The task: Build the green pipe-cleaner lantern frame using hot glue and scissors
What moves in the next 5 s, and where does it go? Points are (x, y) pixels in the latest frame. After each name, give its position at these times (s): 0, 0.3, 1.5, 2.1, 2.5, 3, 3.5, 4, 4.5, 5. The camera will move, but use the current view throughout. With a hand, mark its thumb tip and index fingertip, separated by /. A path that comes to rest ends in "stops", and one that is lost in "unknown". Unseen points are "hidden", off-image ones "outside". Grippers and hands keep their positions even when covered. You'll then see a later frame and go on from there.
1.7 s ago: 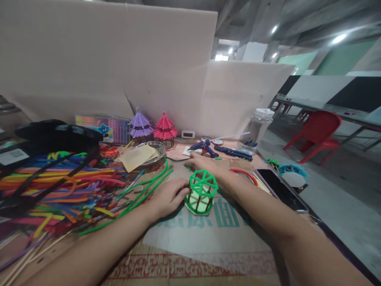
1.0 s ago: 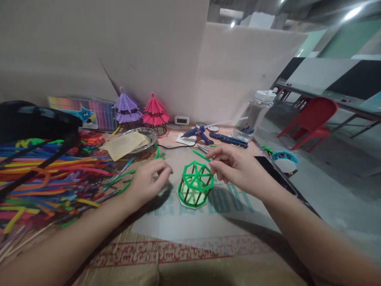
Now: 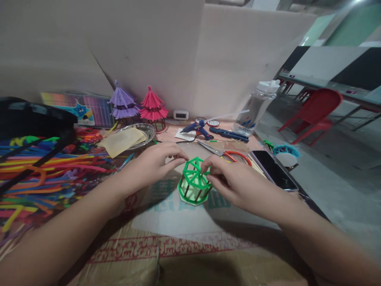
green pipe-cleaner lantern frame: (195, 181) (195, 181) (195, 181) (195, 181) (196, 182) (184, 168) (172, 160) stops
blue hot glue gun: (196, 128) (196, 128) (196, 128) (196, 128) (197, 129) (229, 112) (214, 132) (206, 133) (209, 135) (209, 136)
long green pipe cleaner: (120, 185) (120, 185) (155, 175) (132, 186) (181, 163) (125, 194) stops
short green pipe-cleaner piece: (202, 172) (222, 139) (211, 143) (211, 143) (211, 143) (211, 143) hidden hidden hidden hidden
left hand: (186, 160)/(188, 162) (159, 144)/(164, 147) (155, 131)/(151, 136) (175, 160)/(176, 159) (189, 175)/(186, 177) (178, 159)/(178, 159) (163, 148)/(166, 149) stops
right hand: (208, 179)/(202, 174) (227, 148)/(224, 144) (219, 153)/(219, 160) (209, 137)/(210, 127) (199, 137)/(200, 132) (217, 130)/(213, 128) (215, 157)/(211, 156) (211, 157)/(214, 154) (208, 157)/(214, 153) (207, 158)/(217, 155)

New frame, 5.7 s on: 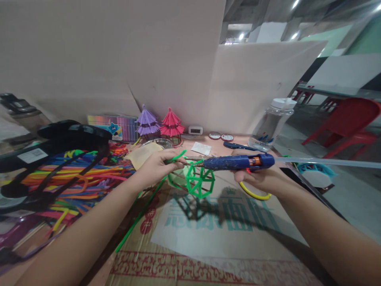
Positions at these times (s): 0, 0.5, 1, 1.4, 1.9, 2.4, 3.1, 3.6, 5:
green pipe-cleaner lantern frame: (192, 177) (193, 177) (186, 168) (186, 168) (186, 169) (187, 169) (187, 168) (192, 170) (208, 191)
blue hot glue gun: (237, 163) (237, 164) (241, 166) (241, 166) (241, 165) (241, 166) (241, 166) (247, 143) (213, 144)
long green pipe cleaner: (147, 205) (147, 205) (145, 206) (145, 207) (145, 207) (145, 207) (146, 207) (148, 202) (220, 174)
left hand: (184, 164)/(185, 165) (183, 164)/(185, 165) (176, 156)/(176, 159) (176, 156)/(175, 159) (177, 156)/(177, 160) (177, 156)/(177, 160) (177, 156)/(176, 159) (188, 164)/(188, 162) (208, 170)/(210, 166)
right hand: (228, 176)/(233, 172) (231, 179)/(237, 173) (237, 184)/(232, 178) (236, 182)/(232, 168) (235, 184)/(232, 169) (235, 183)/(233, 168) (232, 183)/(234, 170) (237, 147)/(235, 155) (235, 171)/(221, 162)

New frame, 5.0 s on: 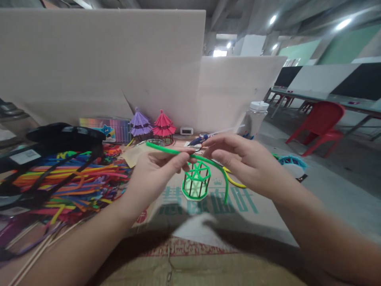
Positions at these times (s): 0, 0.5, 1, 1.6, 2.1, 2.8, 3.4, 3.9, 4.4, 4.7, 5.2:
long green pipe cleaner: (199, 157) (208, 156) (210, 159) (207, 168) (208, 172) (208, 173) (219, 173) (211, 175) hidden hidden hidden
left hand: (190, 154)/(193, 153) (187, 154)/(190, 152) (182, 159)/(182, 162) (191, 176)/(192, 179) (191, 175)/(192, 178) (190, 175)/(194, 178) (190, 175)/(192, 178) (189, 175)/(191, 178) (186, 171)/(189, 179) (190, 166)/(185, 180) (190, 169)/(184, 181)
right hand: (208, 153)/(201, 149) (219, 155)/(215, 156) (215, 160)/(213, 162) (211, 168)/(207, 167) (212, 171)/(205, 171) (214, 175)/(205, 176) (214, 177)/(208, 173) (216, 175)/(214, 180) (211, 175)/(209, 179) stops

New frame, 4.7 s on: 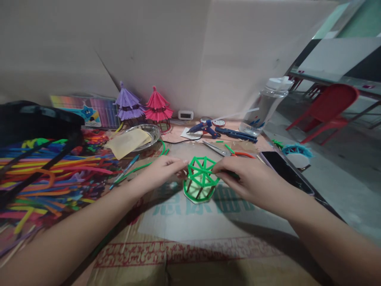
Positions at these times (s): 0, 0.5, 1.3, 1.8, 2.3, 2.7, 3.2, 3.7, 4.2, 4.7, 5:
green pipe-cleaner lantern frame: (201, 180) (201, 180) (202, 180) (202, 180) (202, 180) (203, 180) (204, 180) (203, 181) (202, 182) (200, 170) (198, 158)
long green pipe cleaner: hidden hidden hidden hidden hidden hidden hidden hidden hidden (223, 165) (239, 145)
left hand: (191, 161)/(184, 177) (190, 165)/(183, 178) (191, 165)/(184, 177) (191, 166)/(184, 178) (190, 166)/(183, 178) (192, 166)/(184, 179) (192, 168)/(188, 179) (193, 168)/(183, 181) (193, 167)/(182, 181) (187, 160)/(183, 170) (185, 154)/(185, 158)
right hand: (218, 173)/(213, 176) (218, 172)/(213, 174) (224, 167)/(217, 169) (223, 170)/(216, 172) (226, 171)/(219, 175) (228, 173)/(226, 179) (227, 173)/(228, 179) (225, 173)/(227, 178) (222, 173)/(210, 175) (223, 172)/(226, 180) (210, 165)/(215, 176)

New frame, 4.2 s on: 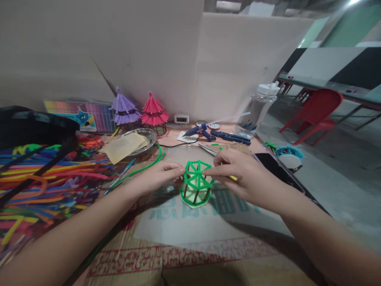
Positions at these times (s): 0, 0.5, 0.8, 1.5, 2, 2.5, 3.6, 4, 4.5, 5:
green pipe-cleaner lantern frame: (197, 184) (195, 173) (193, 161) (191, 160) (190, 163) (189, 164) (192, 167) (194, 165) stops
long green pipe cleaner: hidden (218, 166) (233, 147) (237, 158) (243, 169) (251, 175) (243, 159) (257, 167) (224, 159) (224, 159)
left hand: (188, 170)/(178, 183) (182, 163)/(178, 173) (180, 158)/(181, 162) (175, 153)/(174, 149) (188, 172)/(193, 164) (187, 172)/(191, 170) (168, 147)/(165, 148) (170, 149)/(165, 162) (176, 155)/(170, 159) (163, 139)/(154, 162)
right hand: (216, 175)/(205, 177) (216, 173)/(220, 182) (204, 167)/(210, 178) (197, 172)/(199, 176) (198, 176)/(199, 183) (196, 178)/(198, 183) (199, 168)/(206, 181) (199, 166)/(207, 178) (210, 199)/(214, 202) (225, 158)/(229, 168)

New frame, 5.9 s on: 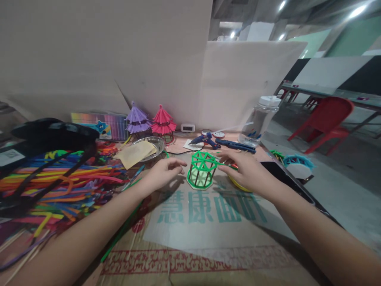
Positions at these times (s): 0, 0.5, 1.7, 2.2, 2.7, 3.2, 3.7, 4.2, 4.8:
green pipe-cleaner lantern frame: (202, 170) (202, 170) (202, 170) (202, 170) (202, 170) (202, 170) (202, 170) (199, 178) (200, 183)
long green pipe cleaner: (222, 164) (222, 164) (222, 164) (222, 164) (222, 164) (222, 164) (222, 164) (220, 170) (222, 172)
left hand: (184, 169)/(186, 167) (183, 169)/(184, 167) (204, 190)/(202, 168) (204, 190)/(203, 172) (203, 196)/(207, 177) (185, 161)/(185, 156) (185, 167)/(186, 157) (189, 162)/(189, 165) (192, 169)/(187, 179)
right hand: (218, 166)/(213, 155) (221, 163)/(218, 155) (202, 199)/(197, 188) (215, 196)/(211, 202) (206, 198)/(203, 203) (240, 164)/(244, 184) (227, 159)/(223, 153) (218, 168)/(214, 168) (223, 171)/(221, 174)

